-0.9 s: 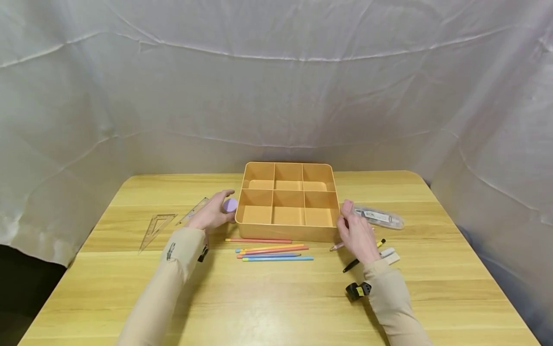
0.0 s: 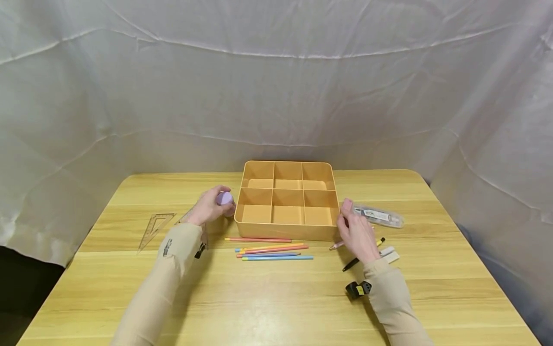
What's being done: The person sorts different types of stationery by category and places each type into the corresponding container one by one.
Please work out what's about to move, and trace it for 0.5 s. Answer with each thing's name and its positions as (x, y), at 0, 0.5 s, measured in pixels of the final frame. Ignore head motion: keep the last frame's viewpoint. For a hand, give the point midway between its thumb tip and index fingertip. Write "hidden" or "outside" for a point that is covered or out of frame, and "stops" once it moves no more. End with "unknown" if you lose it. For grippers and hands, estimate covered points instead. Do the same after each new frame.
purple cylindrical pencil sharpener: (226, 201) (223, 182)
left hand: (233, 197) (227, 176)

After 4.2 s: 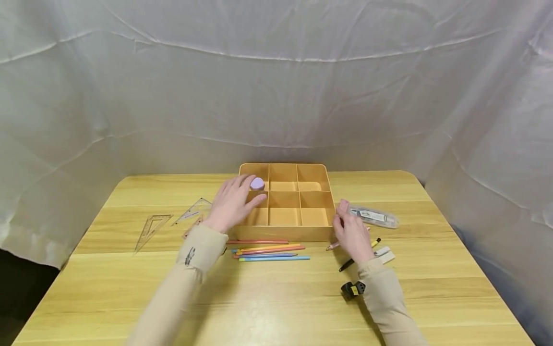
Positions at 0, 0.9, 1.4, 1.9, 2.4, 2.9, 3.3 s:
left hand: (262, 186) (245, 207) stops
right hand: (337, 212) (337, 211) (334, 215) (344, 210) (352, 203) (341, 203) (340, 205)

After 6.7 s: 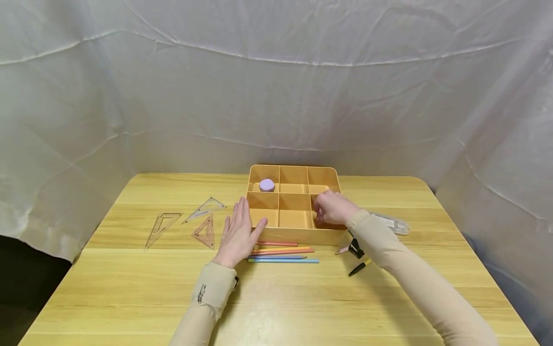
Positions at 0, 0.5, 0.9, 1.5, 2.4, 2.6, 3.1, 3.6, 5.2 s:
right hand: (320, 218) (320, 222) (320, 223) (320, 220) (324, 208) (332, 206) (355, 213) (358, 222) (358, 222)

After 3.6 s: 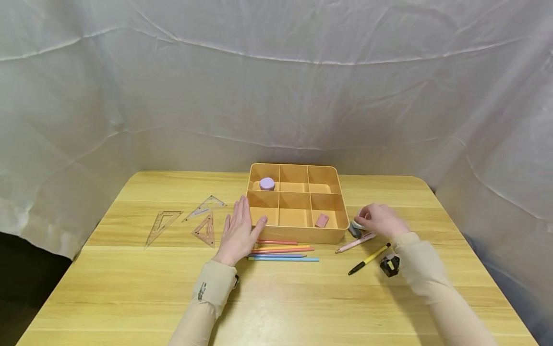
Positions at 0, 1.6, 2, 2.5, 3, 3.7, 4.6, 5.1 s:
white eraser: (359, 225) (358, 222) (354, 218) (348, 214) (342, 209) (325, 214) hidden hidden
right hand: (358, 221) (358, 221) (361, 213) (353, 209) (340, 212) (322, 218) (320, 221) (318, 215)

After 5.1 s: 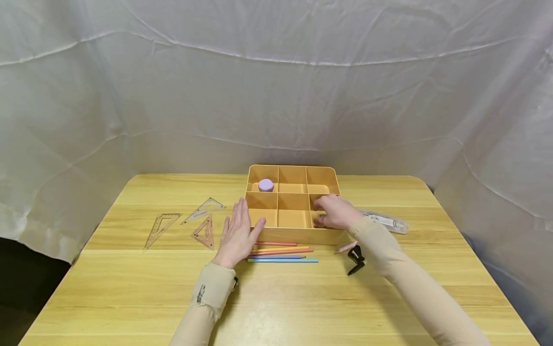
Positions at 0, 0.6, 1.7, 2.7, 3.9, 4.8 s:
dark gray eraser: (353, 231) (353, 231) (353, 231) (352, 229) (352, 221) (359, 204)
right hand: (317, 215) (334, 196) (352, 214) (350, 227) (348, 225) (356, 205)

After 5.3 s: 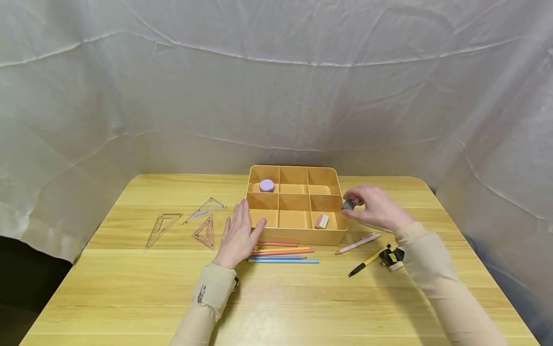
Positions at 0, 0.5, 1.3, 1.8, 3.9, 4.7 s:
dark gray eraser: (349, 205) (333, 213) (324, 219) stops
right hand: (345, 207) (330, 214) (322, 221) (330, 209) (391, 250) (388, 252)

